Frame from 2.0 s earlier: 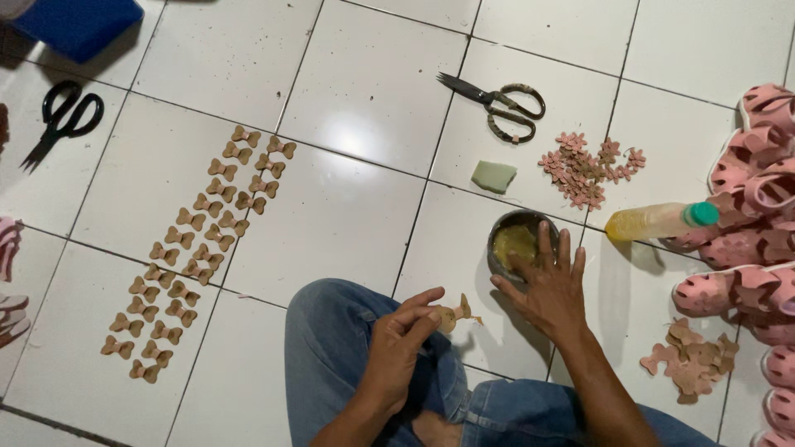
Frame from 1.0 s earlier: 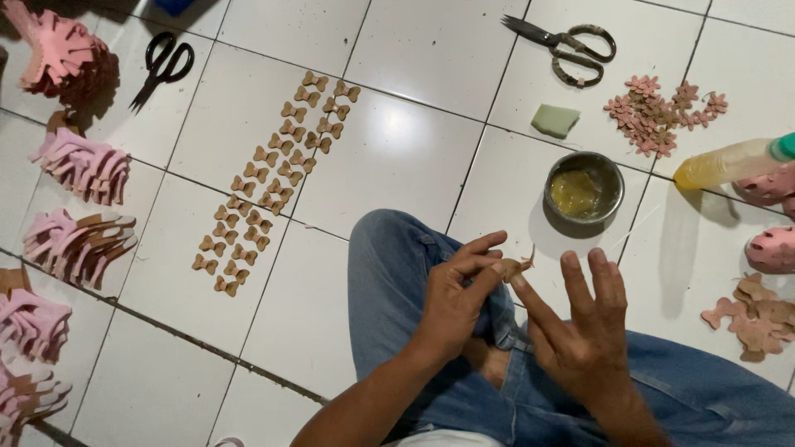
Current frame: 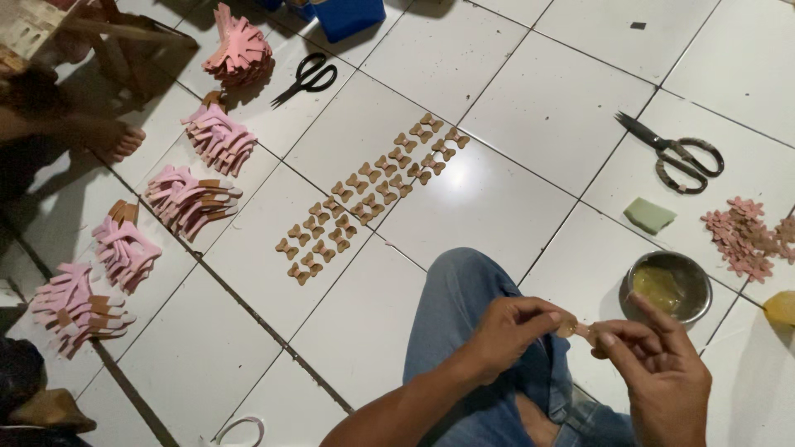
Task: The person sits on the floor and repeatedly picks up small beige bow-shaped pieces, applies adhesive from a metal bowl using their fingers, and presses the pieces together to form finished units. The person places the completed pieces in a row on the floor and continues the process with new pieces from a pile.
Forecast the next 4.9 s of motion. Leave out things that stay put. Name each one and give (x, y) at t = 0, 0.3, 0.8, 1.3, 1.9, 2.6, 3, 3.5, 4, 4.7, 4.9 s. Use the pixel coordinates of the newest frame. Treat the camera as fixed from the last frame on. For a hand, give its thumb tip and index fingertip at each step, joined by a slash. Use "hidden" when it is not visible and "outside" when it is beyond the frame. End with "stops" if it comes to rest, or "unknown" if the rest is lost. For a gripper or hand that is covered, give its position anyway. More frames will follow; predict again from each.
beige bow-shaped piece: (581, 332) (586, 268) (483, 160) (481, 145) (468, 161) stops
left hand: (557, 315)/(572, 319) (514, 247)/(523, 234) (472, 216)/(460, 188) (474, 216)/(461, 189) (471, 217)/(460, 189) (460, 223)/(454, 211) (622, 390)/(640, 367) (625, 399)/(669, 370) outside outside outside
right hand: (608, 336)/(633, 300) (603, 279)/(632, 248) (492, 160)/(505, 136) (493, 144)/(510, 133) (497, 144)/(513, 125) (697, 386)/(726, 357) outside outside outside outside outside/(751, 445)

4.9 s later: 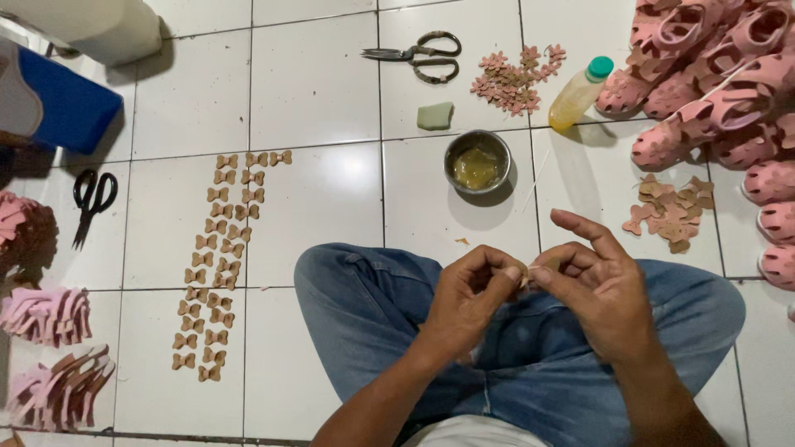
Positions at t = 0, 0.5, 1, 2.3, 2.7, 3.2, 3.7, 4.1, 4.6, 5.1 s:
beige bow-shaped piece: (525, 277) (500, 258) (482, 254) (412, 219) (428, 223) (425, 230) (421, 230) (407, 218) (425, 225) (421, 235)
left hand: (519, 274)/(522, 274) (483, 264)/(497, 261) (466, 259)/(482, 256) (396, 222)/(409, 221) (412, 233)/(420, 220) (410, 237)/(425, 231) (403, 234)/(417, 227) (392, 224)/(406, 218) (406, 235)/(421, 229) (403, 242)/(420, 237)
right hand: (545, 273)/(556, 218) (520, 276)/(526, 239) (516, 291)/(489, 267) (475, 191)/(488, 178) (466, 257)/(444, 235) (452, 265)/(423, 239) (473, 196)/(481, 164) (478, 188)/(487, 177) (447, 262)/(419, 240) (457, 251)/(446, 216)

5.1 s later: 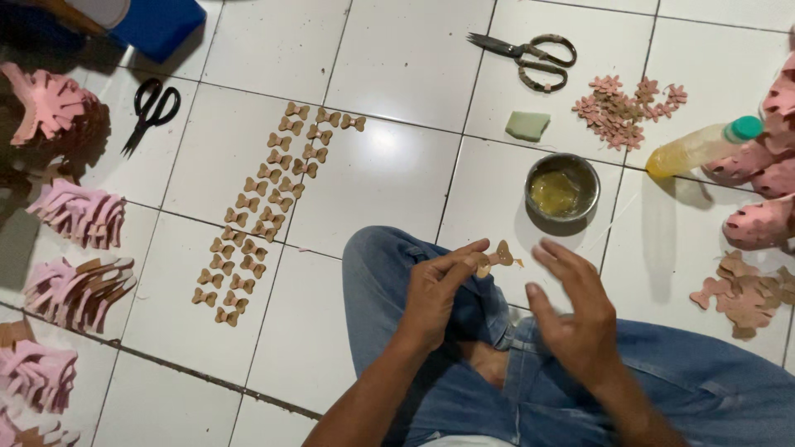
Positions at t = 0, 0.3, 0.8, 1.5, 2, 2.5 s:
beige bow-shaped piece: (494, 258) (506, 272) (508, 285) (500, 275) (462, 237) (501, 265)
left hand: (474, 261)/(491, 259) (484, 273)/(499, 266) (481, 272)/(495, 267) (496, 272)/(491, 270) (451, 222)/(454, 221) (475, 255)/(481, 244)
right hand: (529, 287)/(531, 248) (530, 271)/(542, 231) (526, 286)/(534, 238) (551, 235)/(567, 201) (540, 225)/(557, 212) (522, 283)/(539, 225)

